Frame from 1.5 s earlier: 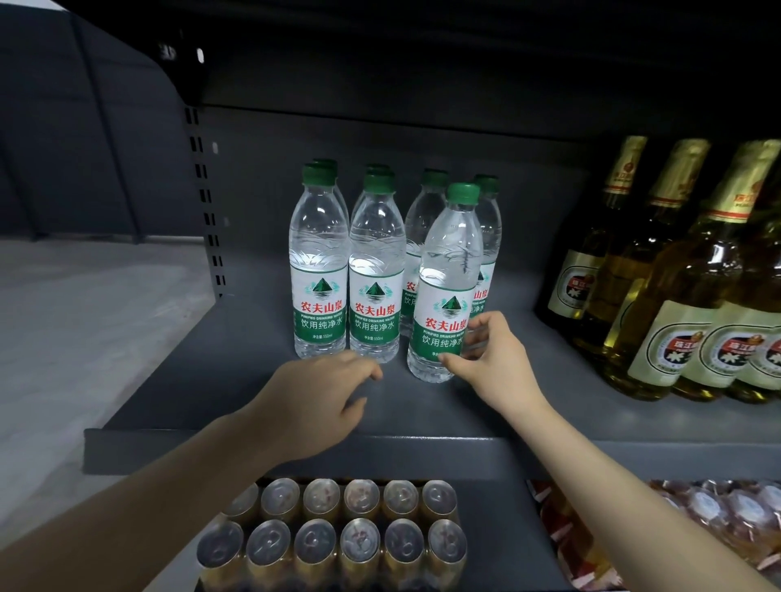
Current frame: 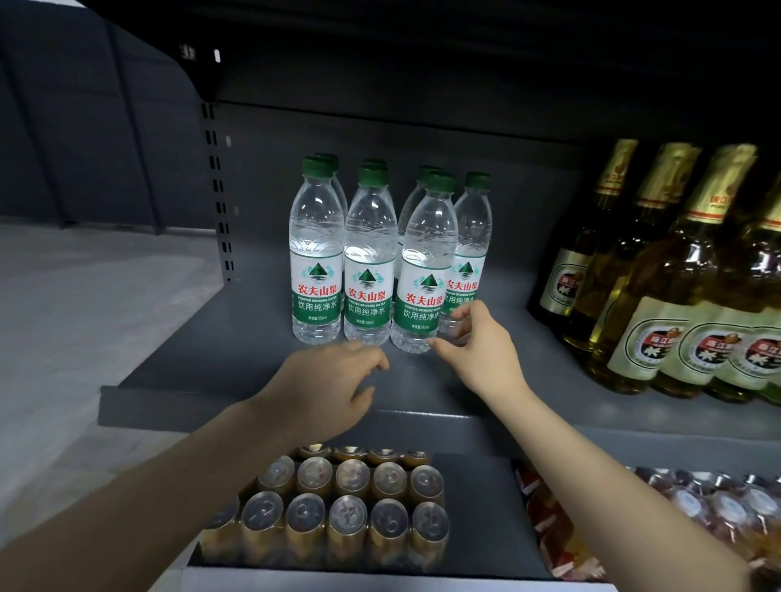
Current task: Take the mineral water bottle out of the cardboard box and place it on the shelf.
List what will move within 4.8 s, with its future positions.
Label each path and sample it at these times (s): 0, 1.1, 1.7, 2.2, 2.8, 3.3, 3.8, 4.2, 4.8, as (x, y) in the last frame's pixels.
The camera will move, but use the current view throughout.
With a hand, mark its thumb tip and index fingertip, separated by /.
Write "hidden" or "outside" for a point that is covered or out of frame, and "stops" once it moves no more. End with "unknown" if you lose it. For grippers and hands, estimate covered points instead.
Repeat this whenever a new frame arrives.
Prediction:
left hand: (377, 379)/(393, 355) (369, 566)/(392, 515) outside outside outside outside outside outside outside
right hand: (430, 339)/(452, 321) (464, 464)/(473, 438) outside outside outside outside outside outside outside

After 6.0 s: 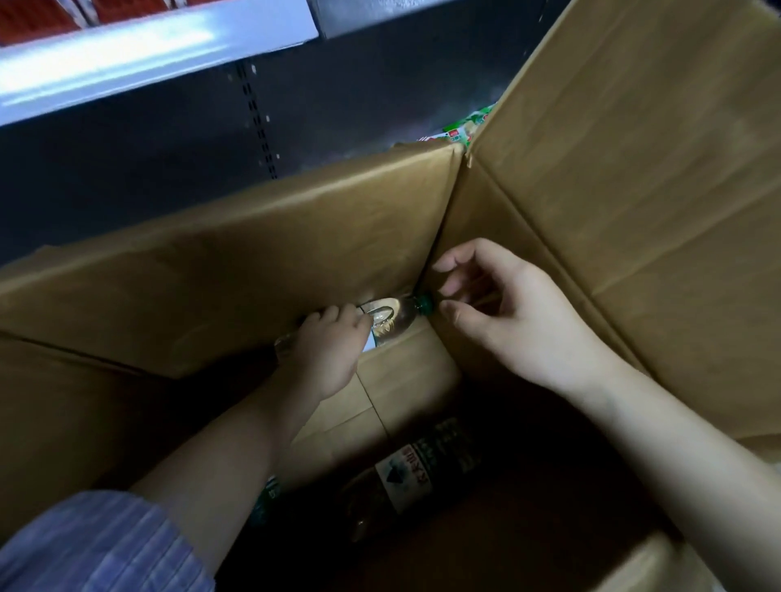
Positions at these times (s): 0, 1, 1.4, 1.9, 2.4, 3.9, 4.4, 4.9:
green-capped water bottle: (356, 331) (357, 349) (357, 384) (320, 366) (245, 286) hidden hidden hidden
left hand: (330, 385)/(346, 345) (367, 351)/(369, 343) (346, 435)/(353, 367) (362, 383)/(342, 295) (305, 331)/(195, 201) unknown
right hand: (438, 308)/(432, 273) (430, 310)/(418, 270) (437, 314)/(427, 270) (481, 222)/(489, 127) unknown

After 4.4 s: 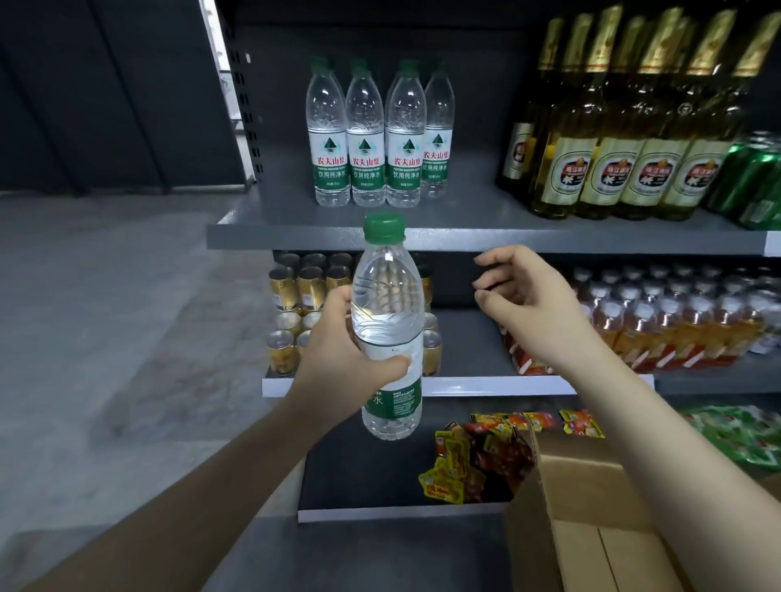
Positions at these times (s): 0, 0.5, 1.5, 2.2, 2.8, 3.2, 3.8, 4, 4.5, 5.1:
green-capped water bottle: (389, 330) (397, 222) (421, 127) (427, 133) (425, 131) (423, 129) (412, 131) stops
left hand: (409, 365)/(384, 300) (416, 260)/(389, 207) (433, 156)/(412, 117) (438, 163)/(417, 124) (400, 150)/(417, 135) (403, 159)/(418, 128) (388, 165)/(399, 127) (384, 166)/(396, 130) (364, 189)/(382, 171) (366, 195)/(387, 186)
right hand: (472, 290)/(476, 262) (466, 211)/(468, 184) (471, 156)/(472, 132) (465, 162)/(465, 137) (436, 153)/(450, 136) (436, 156)/(449, 134) (440, 156)/(431, 135) (439, 155)/(432, 137) (414, 183)/(431, 147) (401, 183)/(426, 151)

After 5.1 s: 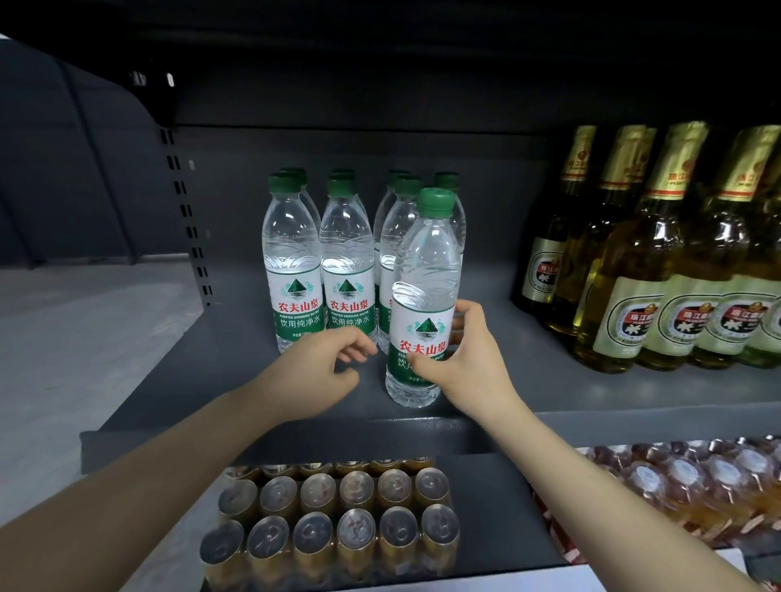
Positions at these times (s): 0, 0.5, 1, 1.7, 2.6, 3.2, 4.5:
green-capped water bottle: (423, 300) (451, 293) (466, 282) (456, 273) stops
left hand: (349, 367)/(381, 352) (357, 368)/(386, 350) (362, 372)/(388, 357) (357, 374)/(382, 359) (371, 372)/(396, 356) (394, 396)/(413, 369) outside
right hand: (402, 352)/(438, 304) (435, 342)/(465, 300) (453, 326)/(479, 289) (446, 315)/(474, 287) (454, 313)/(477, 281) (480, 355)/(493, 324) outside

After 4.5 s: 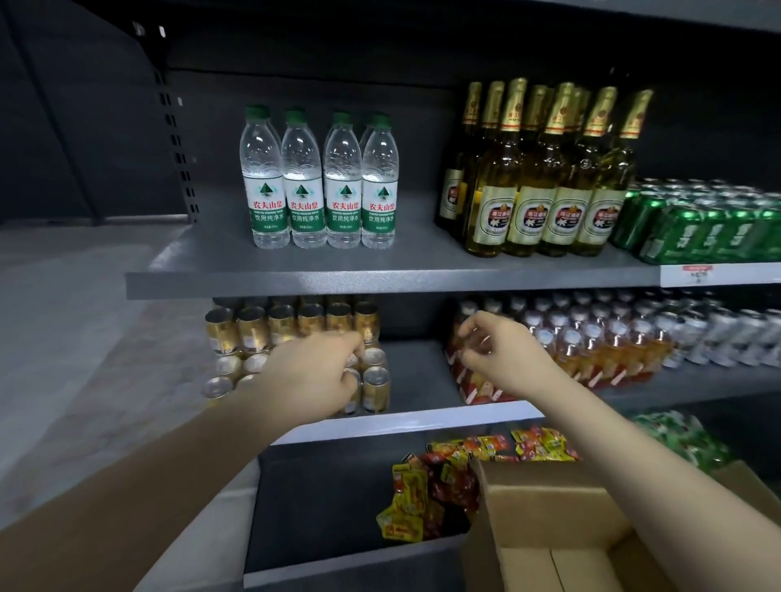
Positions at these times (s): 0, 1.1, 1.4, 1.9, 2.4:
left hand: (350, 360)/(364, 348) (576, 449)/(573, 421) (620, 468)/(617, 445) (634, 469)/(634, 454) (615, 477)/(617, 466)
right hand: (462, 351)/(459, 336) (662, 437)/(660, 422) (683, 461)/(677, 444) (679, 508)/(675, 490) (652, 538)/(646, 520)

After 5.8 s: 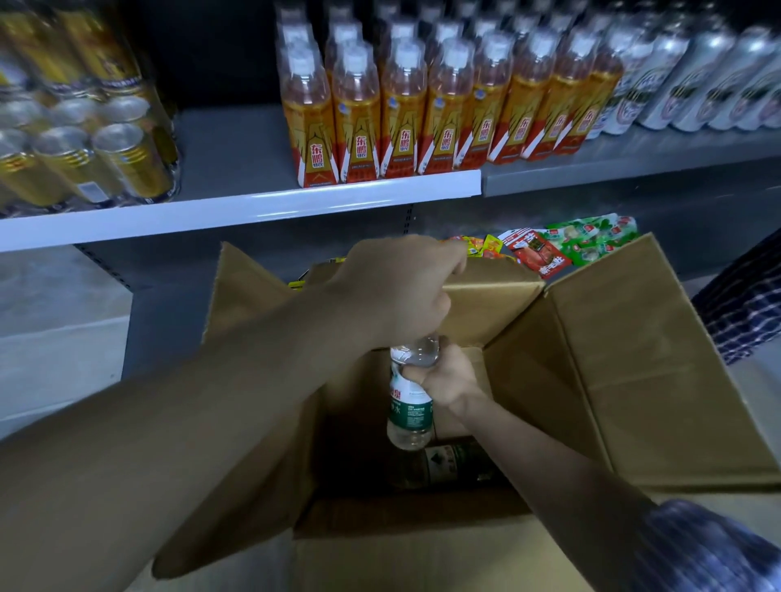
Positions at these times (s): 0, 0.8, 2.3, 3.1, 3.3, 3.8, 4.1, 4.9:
green-capped water bottle: (414, 381) (433, 267) hidden hidden hidden hidden hidden hidden
left hand: (438, 278)/(457, 262) (382, 142)/(417, 130) unknown
right hand: (396, 371)/(416, 351) (410, 285)/(446, 235) outside unknown

